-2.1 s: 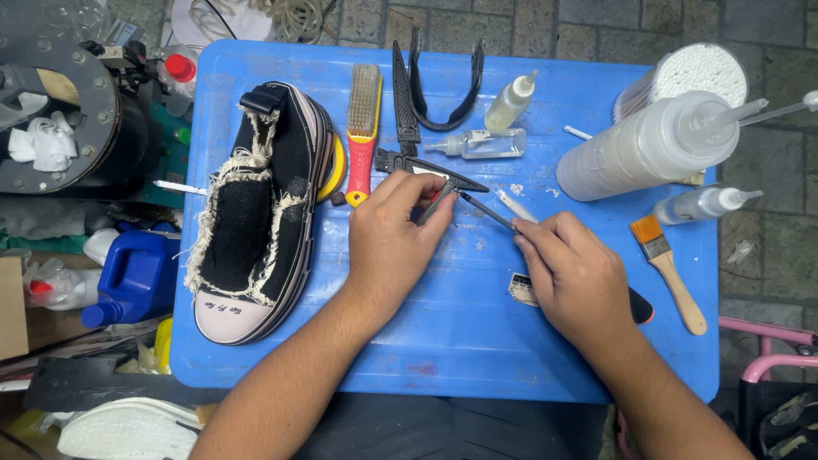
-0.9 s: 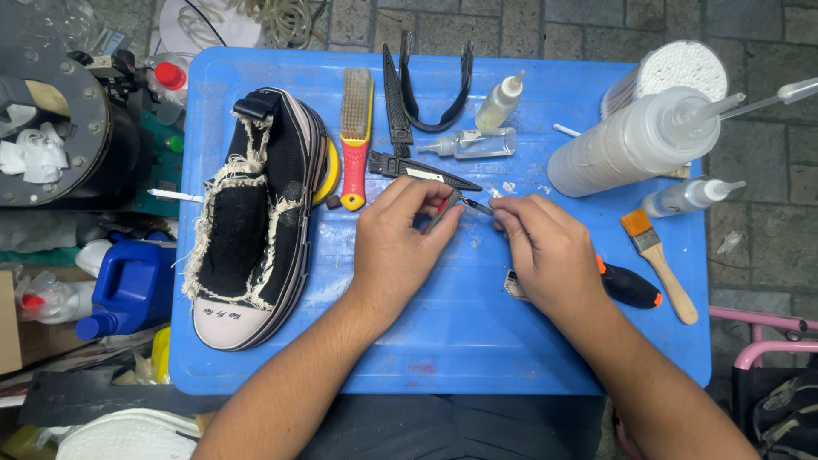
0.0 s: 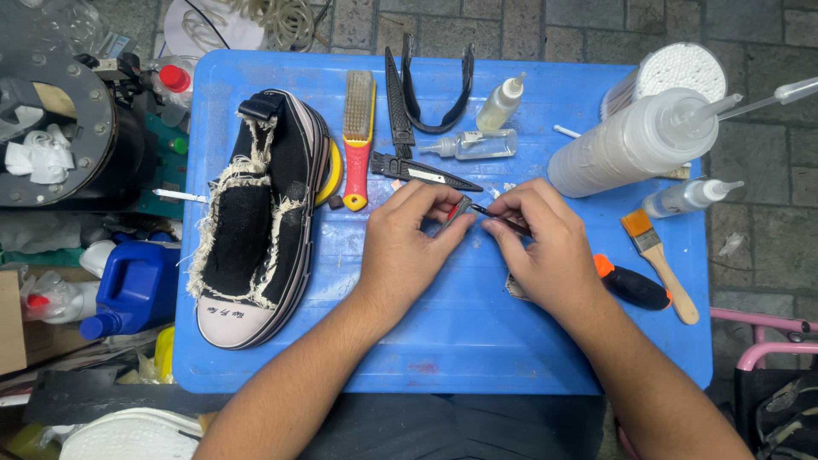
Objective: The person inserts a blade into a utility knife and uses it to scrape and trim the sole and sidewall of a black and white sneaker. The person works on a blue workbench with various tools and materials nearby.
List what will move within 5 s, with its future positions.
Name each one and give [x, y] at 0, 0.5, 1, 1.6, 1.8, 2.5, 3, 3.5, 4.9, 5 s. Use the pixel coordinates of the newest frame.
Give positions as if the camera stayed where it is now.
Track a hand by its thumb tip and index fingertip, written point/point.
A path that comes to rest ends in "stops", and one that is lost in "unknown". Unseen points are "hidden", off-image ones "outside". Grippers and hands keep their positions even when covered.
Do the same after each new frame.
black and red utility knife: [447, 220] [444, 219] [450, 223] [448, 218] [448, 217] [432, 205] [429, 218] [428, 221] hidden hidden
black and orange screwdriver: [597, 263] [595, 260] [594, 264] [593, 264] [593, 267] [635, 301] [639, 289] [651, 294] [639, 267] [639, 267]
clear squeeze bottle nozzle cap: [796, 91] [796, 91] [796, 91] [796, 91] [796, 91] [796, 91] [796, 91] [796, 91] [751, 93] [731, 100]
left hand: [470, 220]/[457, 198] [468, 223]/[455, 199] [469, 228]/[456, 201] [468, 226]/[453, 199] [469, 227]/[454, 198] [452, 203]/[448, 178] [456, 211]/[452, 183] [458, 215]/[454, 187] [552, 228]/[602, 156] [573, 211]/[640, 139]
right hand: [485, 222]/[494, 205] [488, 220]/[493, 207] [493, 216]/[491, 203] [483, 226]/[489, 207] [485, 224]/[488, 208] [564, 250]/[571, 246] [601, 284]/[601, 272] [632, 285]/[633, 277] [745, 98]/[761, 80] [733, 101]/[752, 85]

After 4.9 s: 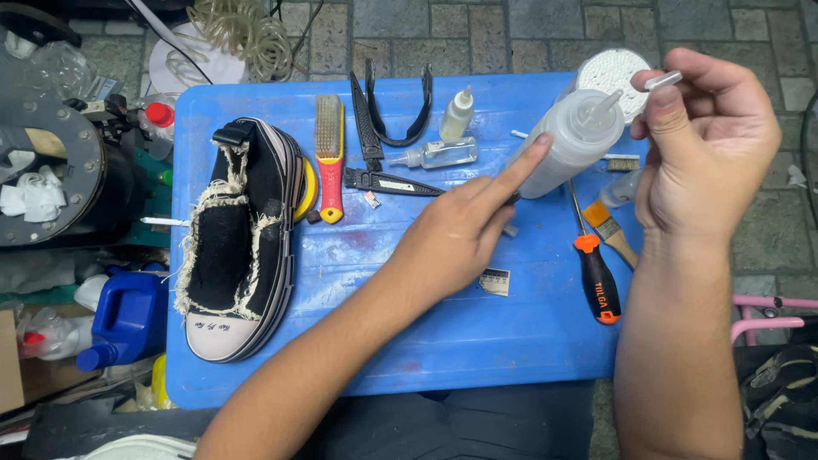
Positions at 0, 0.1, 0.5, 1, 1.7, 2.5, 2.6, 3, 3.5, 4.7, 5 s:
black and red utility knife: hidden hidden hidden [458, 209] [474, 206] [489, 184] [488, 189] [481, 193] [482, 190] [467, 218] [474, 218]
black and white sneaker: [240, 240] [240, 240] [240, 240] [240, 240] [240, 240] [341, 261] [348, 257] [350, 254] [341, 243] [329, 246] [329, 246]
clear squeeze bottle nozzle cap: [662, 82] [648, 89] [626, 90] [643, 77] stops
left hand: [509, 215]/[539, 144] [528, 199]/[570, 126] [530, 194]/[585, 127] [528, 284]/[559, 265] [311, 238]/[221, 165] [346, 295]/[338, 185] [358, 290]/[351, 185] [359, 281]/[361, 180] [356, 266]/[351, 192] [427, 205]/[372, 119] [452, 188]/[442, 172]
right hand: [655, 86]/[671, 71] [647, 89]/[665, 75] [622, 94]/[641, 80] [665, 160]/[690, 144] [487, 203]/[449, 195] [496, 207]/[474, 181] [496, 210]/[473, 180] [491, 220]/[475, 178] [491, 208]/[471, 186] [485, 226]/[463, 218] [490, 224]/[473, 229]

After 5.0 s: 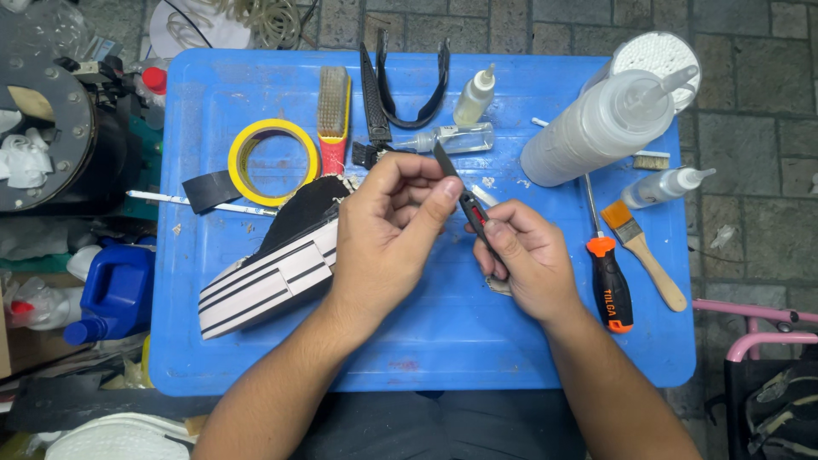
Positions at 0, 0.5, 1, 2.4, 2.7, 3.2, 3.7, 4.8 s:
black and white sneaker: [317, 247] [317, 247] [317, 247] [317, 247] [317, 247] [327, 236] [342, 207] [333, 209]
left hand: [453, 189]/[444, 170] [438, 184]/[429, 187] [449, 198]/[441, 197] [432, 188]/[431, 186] [433, 194]/[431, 192] [356, 268]/[330, 185] [369, 240]/[363, 171] [383, 251]/[372, 172]
right hand: [492, 227]/[474, 230] [496, 237]/[470, 229] [486, 239]/[473, 228] [483, 261]/[461, 219] [474, 262]/[466, 217] [491, 233]/[469, 216] [494, 224]/[483, 181] [470, 237]/[461, 208]

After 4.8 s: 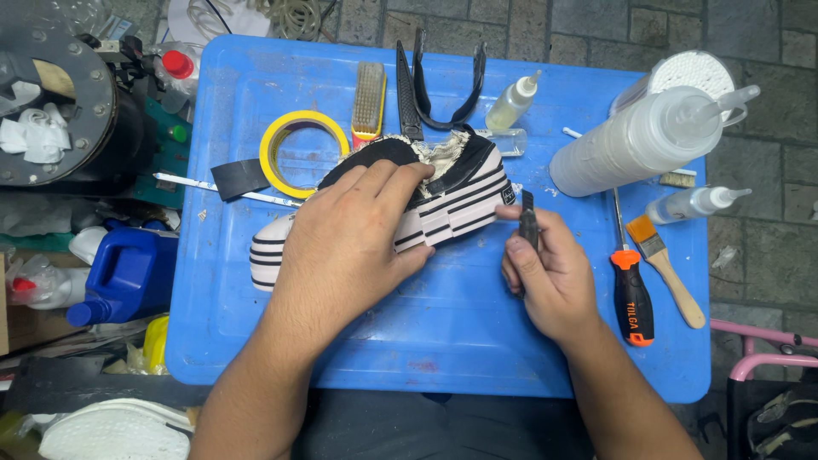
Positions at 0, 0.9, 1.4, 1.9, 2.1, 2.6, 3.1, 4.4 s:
black and red utility knife: [529, 236] [457, 248] [456, 249] [551, 223] [551, 214] [529, 187] [456, 243] [449, 239]
black and white sneaker: [381, 208] [387, 213] [387, 211] [398, 221] [406, 239] [410, 238] [406, 245] [411, 233]
left hand: [426, 254]/[423, 172] [409, 263]/[410, 191] [409, 255]/[408, 187] [372, 197]/[391, 182] [383, 200]/[388, 212] [417, 296]/[405, 203] [413, 292]/[384, 183] [409, 281]/[400, 162]
right hand: [510, 243]/[501, 213] [451, 259]/[442, 250] [454, 261]/[442, 246] [495, 225]/[533, 203] [485, 215]/[533, 188] [475, 191]/[523, 167] [452, 251]/[453, 236] [443, 253]/[462, 260]

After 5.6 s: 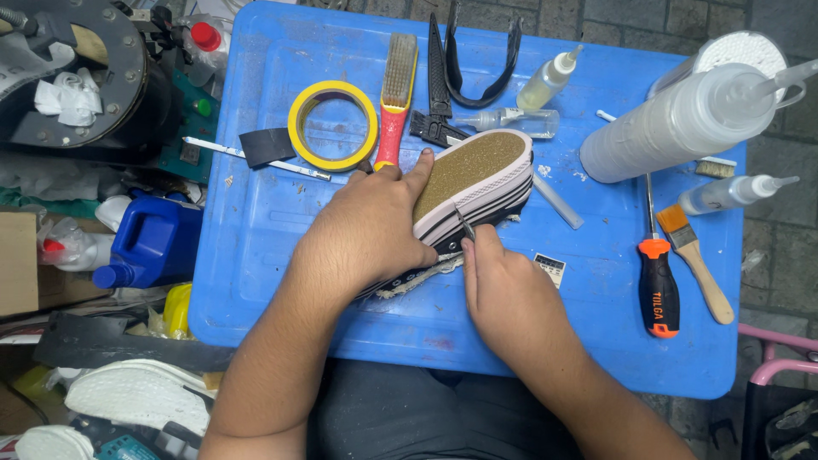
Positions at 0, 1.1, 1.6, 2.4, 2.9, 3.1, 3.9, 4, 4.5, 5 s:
black and red utility knife: [468, 230] [481, 243] [474, 232] [465, 232] [471, 256] [488, 268] [508, 210] [505, 215] [527, 213] [559, 206]
black and white sneaker: [432, 217] [430, 218] [430, 217] [427, 218] [426, 217] [425, 211] [410, 198] stops
left hand: [425, 261]/[421, 149] [427, 264]/[423, 148] [424, 262]/[423, 149] [427, 265]/[423, 151] [424, 264]/[422, 152] [428, 259]/[424, 147] [431, 252]/[437, 200] [425, 241]/[435, 199] [434, 235]/[439, 200] [435, 245]/[443, 217]
right hand: [463, 248]/[478, 256] [477, 257]/[474, 247] [467, 243]/[469, 237] [461, 248]/[477, 253] [468, 270]/[482, 271] [483, 283]/[497, 287] [471, 228]/[487, 175] [466, 231]/[482, 177] [483, 211]/[484, 186] [500, 223]/[506, 203]

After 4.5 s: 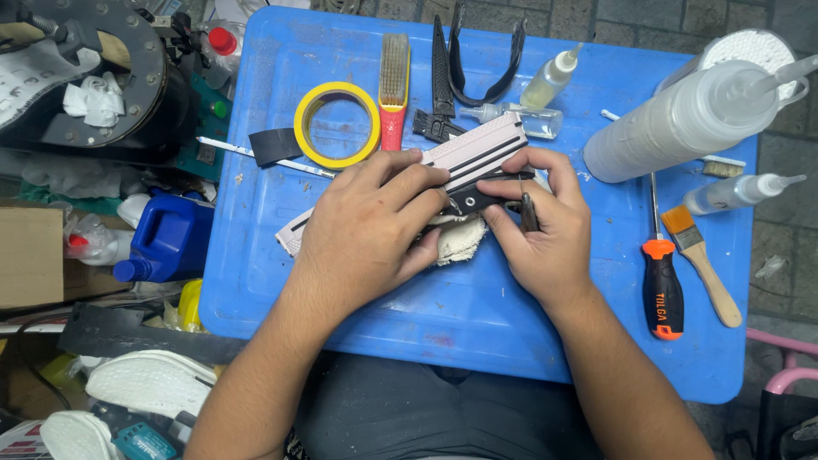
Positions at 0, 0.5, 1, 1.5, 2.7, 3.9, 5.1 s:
black and red utility knife: [529, 213] [562, 207] [545, 212] [554, 205] [539, 250] [585, 220] [573, 196]
black and white sneaker: [413, 198] [414, 202] [414, 205] [413, 214] [416, 189] [416, 172] [412, 165]
left hand: [435, 234]/[440, 199] [436, 244]/[443, 216] [446, 252]/[445, 225] [445, 265]/[420, 164] [411, 203]/[429, 194] [423, 228]/[434, 121] [427, 222]/[434, 103]
right hand: [486, 211]/[487, 187] [502, 223]/[508, 204] [492, 222]/[496, 212] [539, 219]/[562, 186] [538, 223]/[534, 200] [535, 219]/[534, 199] [516, 203]/[524, 190]

